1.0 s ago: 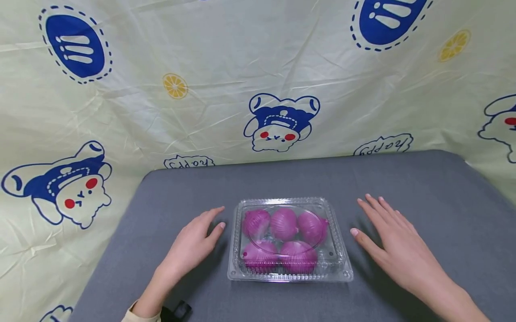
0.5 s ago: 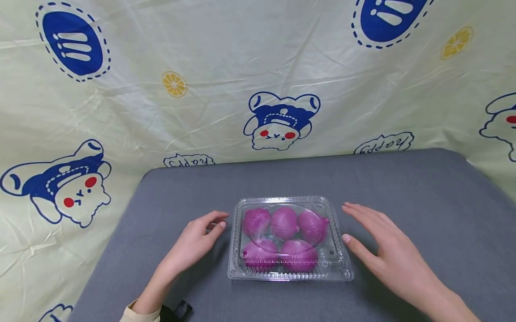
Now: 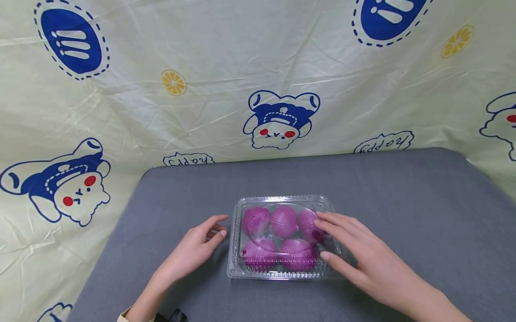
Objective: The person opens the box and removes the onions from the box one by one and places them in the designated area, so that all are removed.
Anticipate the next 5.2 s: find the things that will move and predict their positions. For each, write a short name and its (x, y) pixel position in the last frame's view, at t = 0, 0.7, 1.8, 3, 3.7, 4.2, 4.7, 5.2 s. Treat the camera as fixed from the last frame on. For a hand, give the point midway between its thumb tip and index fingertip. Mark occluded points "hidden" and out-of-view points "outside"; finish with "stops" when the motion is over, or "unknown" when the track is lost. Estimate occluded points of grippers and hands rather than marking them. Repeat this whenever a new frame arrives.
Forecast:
left hand: (238, 223) (238, 239) (242, 252) (245, 252) (247, 253) (245, 251) (245, 246) (245, 241)
right hand: (325, 239) (283, 259) (244, 266) (245, 271) (244, 270) (243, 269) (241, 266) (246, 259)

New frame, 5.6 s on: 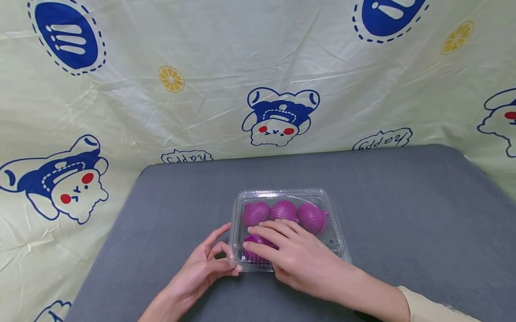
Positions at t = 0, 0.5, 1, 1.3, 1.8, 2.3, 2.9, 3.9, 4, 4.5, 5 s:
clear plastic clamshell box: (288, 230) (287, 230) (287, 230) (287, 230) (287, 230) (287, 230) (284, 230) (285, 225) (285, 225) (283, 216) (283, 211)
right hand: (266, 256) (295, 248) (317, 237) (324, 235) (326, 241) (334, 237) (338, 235) (336, 191) (335, 186) (330, 159) (324, 153)

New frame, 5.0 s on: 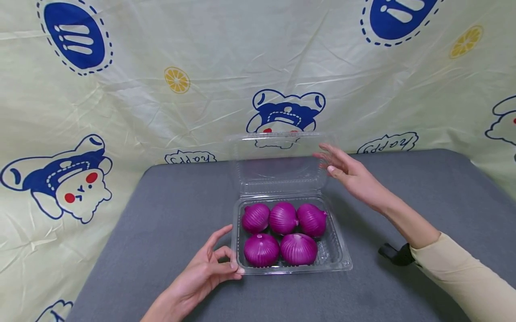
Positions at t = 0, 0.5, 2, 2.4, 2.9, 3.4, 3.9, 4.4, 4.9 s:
right hand: (329, 156) (325, 155) (326, 168) (331, 169) (323, 195) (320, 218) stops

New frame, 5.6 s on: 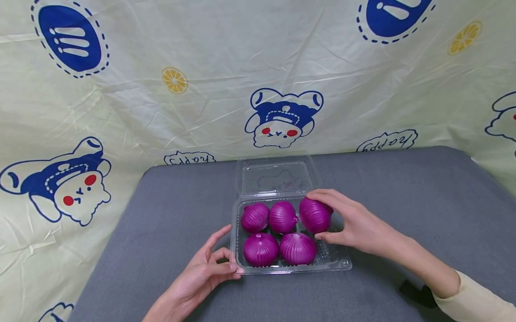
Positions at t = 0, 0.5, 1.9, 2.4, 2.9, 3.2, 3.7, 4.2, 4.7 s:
purple onion: (315, 215) (330, 206) (362, 203) (365, 199) (365, 200) (365, 201) stops
right hand: (319, 217) (333, 209) (363, 203) (368, 199) (368, 199) (369, 199) (369, 201) (364, 199) (346, 213)

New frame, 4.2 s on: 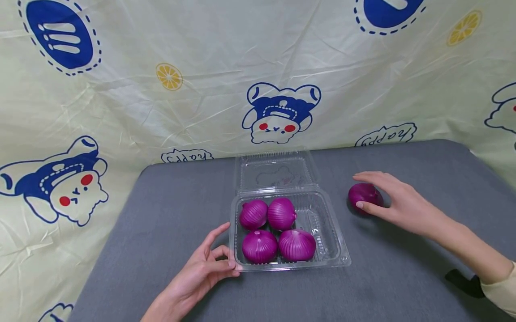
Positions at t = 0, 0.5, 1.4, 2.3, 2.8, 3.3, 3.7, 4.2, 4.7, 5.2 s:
purple onion: (297, 245) (297, 245) (297, 245) (295, 245) (298, 242) (299, 235) (299, 228) (309, 226) (320, 223) (332, 220)
right hand: (362, 194) (344, 208) (306, 244) (297, 245) (300, 245) (303, 238) (302, 231) (312, 229) (324, 225) (334, 221)

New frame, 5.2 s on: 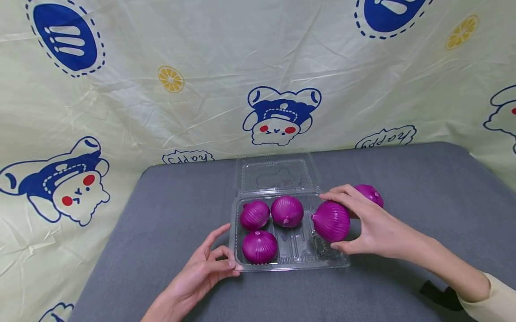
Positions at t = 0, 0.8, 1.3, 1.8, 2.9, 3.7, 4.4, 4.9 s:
purple onion: (331, 221) (352, 214) (377, 208) (391, 208) (409, 200) (400, 198) stops
right hand: (334, 222) (355, 218) (378, 212) (395, 211) (414, 200) (406, 197) (384, 195) (344, 203)

